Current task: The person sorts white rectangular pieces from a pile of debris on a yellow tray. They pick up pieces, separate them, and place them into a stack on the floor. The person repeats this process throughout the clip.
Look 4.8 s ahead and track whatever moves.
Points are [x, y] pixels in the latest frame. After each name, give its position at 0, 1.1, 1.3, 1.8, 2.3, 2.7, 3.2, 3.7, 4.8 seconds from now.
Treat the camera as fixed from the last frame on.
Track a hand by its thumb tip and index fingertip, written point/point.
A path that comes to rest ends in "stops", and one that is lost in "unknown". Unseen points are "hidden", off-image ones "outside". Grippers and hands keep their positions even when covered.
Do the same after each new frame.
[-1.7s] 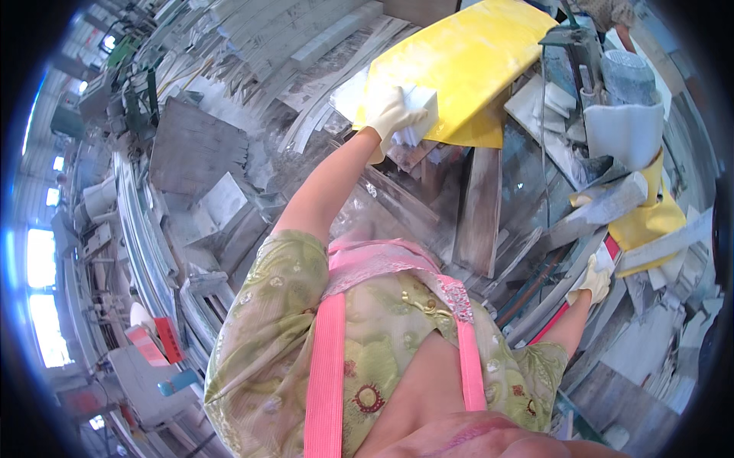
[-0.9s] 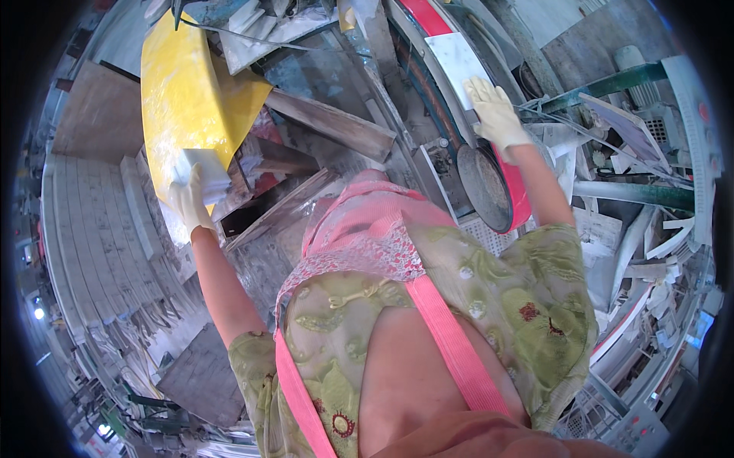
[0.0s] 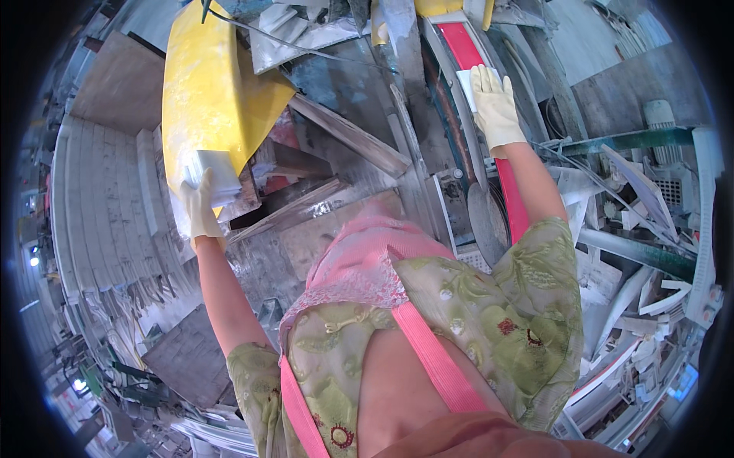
thick stack of white marble tiles: [214, 176] [220, 165] [225, 156] [214, 155] [215, 170] [208, 180] [212, 176] [209, 177] [211, 182]
white marble tile: [473, 88] [231, 146] hidden hidden hidden hidden hidden hidden hidden
white marble tile: hidden hidden hidden hidden hidden [428, 27] [428, 27] [428, 27] [457, 33]
left hand: [211, 170]/[199, 173] [219, 162]/[214, 171] [220, 150]/[222, 155] [236, 160]/[214, 167] [224, 181]/[192, 166] [221, 184]/[190, 201] [228, 176]/[194, 201] [223, 185]/[172, 184] [216, 189]/[189, 182]
right hand: [481, 107]/[477, 70] [219, 168]/[226, 146] [230, 183]/[234, 144] [229, 178]/[225, 170] [217, 133]/[216, 129] [200, 152]/[197, 155] [201, 153]/[198, 154] [197, 157]/[195, 160] [456, 49]/[466, 46]

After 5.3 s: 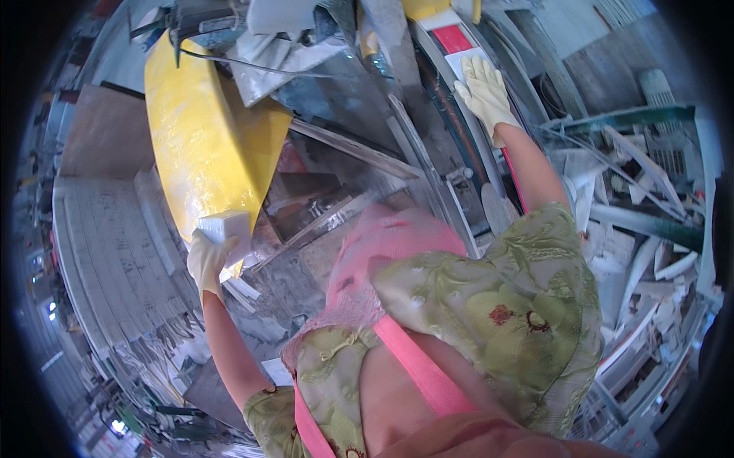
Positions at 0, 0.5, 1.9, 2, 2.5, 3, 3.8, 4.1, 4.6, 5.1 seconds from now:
thick stack of white marble tiles: [226, 235] [218, 222] [232, 236] [233, 236] [231, 229] [227, 237] [197, 311] [198, 337] [183, 344] [167, 335]
left hand: [233, 240]/[203, 237] [220, 224]/[203, 207] [236, 223]/[216, 222] [233, 228]/[216, 224] [252, 249]/[211, 240] [249, 251]/[209, 246] [199, 317]/[201, 294] [200, 344]/[203, 325] [190, 351]/[192, 328] [168, 343]/[172, 322]
right hand: [458, 83]/[464, 58] [461, 81]/[460, 68] [244, 206]/[250, 214] [253, 203]/[255, 208] [267, 225]/[249, 203] [253, 245]/[242, 211] [221, 322]/[192, 284] [212, 342]/[189, 316] [177, 343]/[164, 328] [152, 330]/[153, 329]

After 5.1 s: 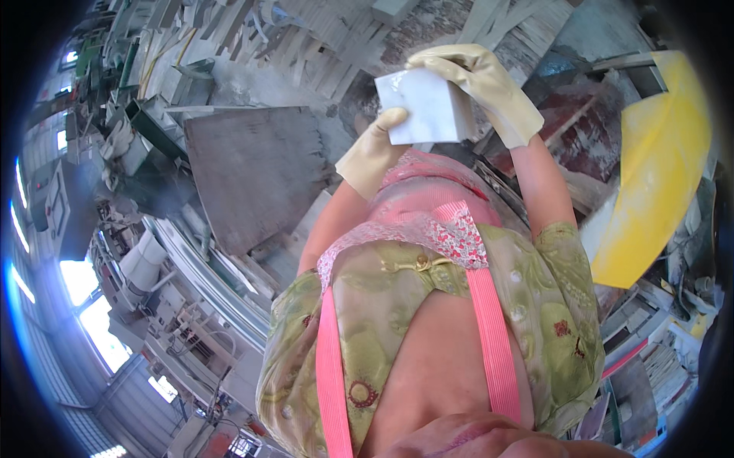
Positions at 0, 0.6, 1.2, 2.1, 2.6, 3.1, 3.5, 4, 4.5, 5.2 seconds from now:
thick stack of white marble tiles: [423, 105] [388, 45] [378, 35] [381, 27] [376, 30] [376, 30] [376, 30] [377, 28] [379, 23] [379, 20]
left hand: [401, 111]/[418, 86] [379, 56]/[381, 36] [365, 35]/[387, 22] [373, 31]/[382, 15] [353, 97]/[352, 94] [347, 93]/[346, 92] [344, 96]/[344, 97] [367, 40]/[370, 28] [368, 31]/[373, 20] [319, 136]/[317, 140]
right hand: [427, 67]/[412, 59] [447, 100]/[440, 103] [422, 118]/[416, 124] [415, 75]/[411, 81] [390, 27]/[399, 28] [390, 30]/[401, 26] [369, 43]/[387, 42] [384, 34]/[388, 18] [382, 27]/[390, 21] [444, 212]/[441, 220]

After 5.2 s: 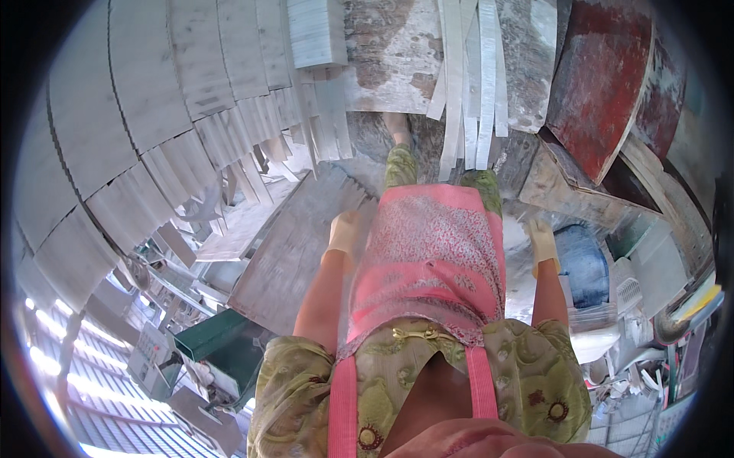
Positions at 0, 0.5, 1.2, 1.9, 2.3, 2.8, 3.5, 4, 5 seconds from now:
left hand: [358, 215]/[358, 214] [392, 215]/[396, 211] [342, 212]/[346, 214] [324, 209]/[329, 210] [343, 201]/[345, 201] [379, 223]/[382, 219] [471, 214]/[459, 225] [625, 309]/[620, 302] [692, 335]/[691, 327]
right hand: [529, 221]/[528, 226] [549, 209]/[547, 204] [385, 23]/[375, 24] [346, 4]/[356, 2] [530, 209]/[529, 192] [563, 229]/[559, 232] [562, 298]/[555, 299] [625, 300]/[613, 297] [689, 332]/[691, 324]

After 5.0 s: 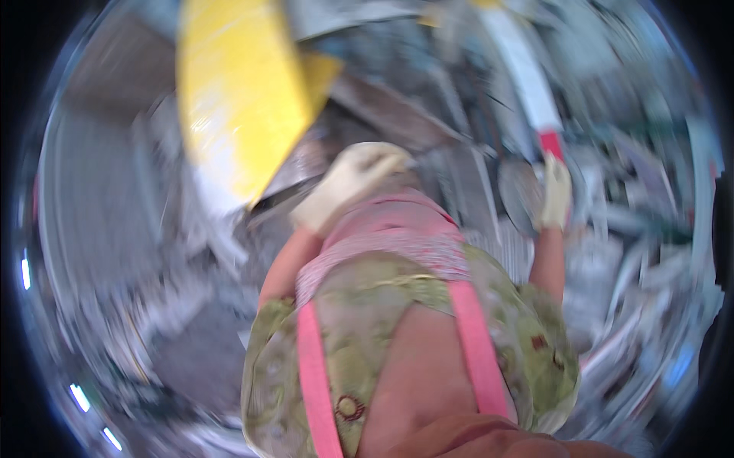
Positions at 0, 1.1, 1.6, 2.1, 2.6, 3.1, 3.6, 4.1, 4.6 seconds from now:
small stack of white marble tiles: [541, 112] [526, 75] [517, 49] [285, 112] [240, 159] [240, 170] [239, 172] [231, 170] [236, 167]
white marble tile: hidden hidden hidden [515, 57] [515, 57] [508, 35] [503, 38] [535, 99] [532, 84]
left hand: [393, 160]/[398, 162] [422, 147]/[420, 144] [382, 162]/[384, 160] [268, 141]/[278, 143] [234, 144]/[236, 145] [224, 156]/[218, 157] [225, 155]/[216, 157] [222, 151]/[209, 157] [226, 149]/[218, 152]
right hand: [545, 164]/[543, 155] [526, 100]/[526, 79] [520, 65]/[522, 60] [276, 109]/[282, 109] [272, 182]/[255, 144] [492, 41]/[508, 38] [484, 38]/[497, 26] [533, 130]/[537, 100] [540, 105]/[540, 87]

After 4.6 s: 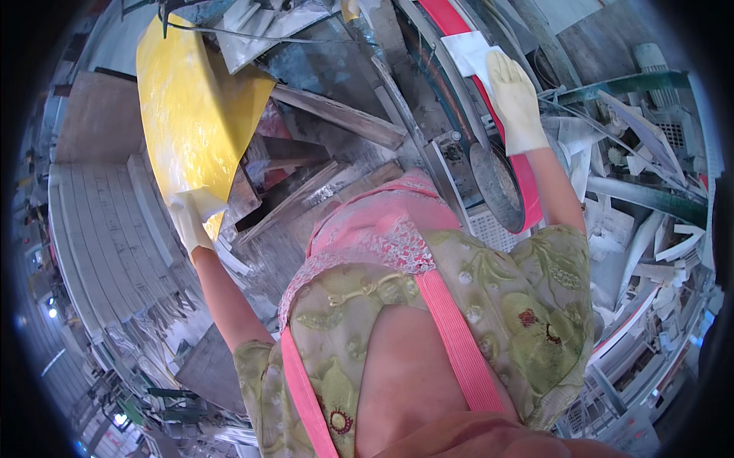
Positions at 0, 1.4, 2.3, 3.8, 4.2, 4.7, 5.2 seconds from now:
small stack of white marble tiles: [202, 205] [208, 198] [197, 201] [236, 356] [203, 325] [184, 268] [182, 264]
white marble tile: [474, 57] [182, 208] hidden hidden hidden hidden hidden
left hand: [186, 195]/[185, 196] [189, 187]/[207, 199] [204, 193]/[200, 214] [232, 355]/[241, 359] [206, 327]/[203, 330] [181, 274]/[179, 269] [180, 268]/[179, 264]
right hand: [495, 78]/[492, 56] [196, 200]/[196, 185] [230, 215]/[187, 177] [166, 259]/[161, 249] [192, 265]/[194, 259] [226, 273]/[232, 269] [222, 274]/[229, 270]

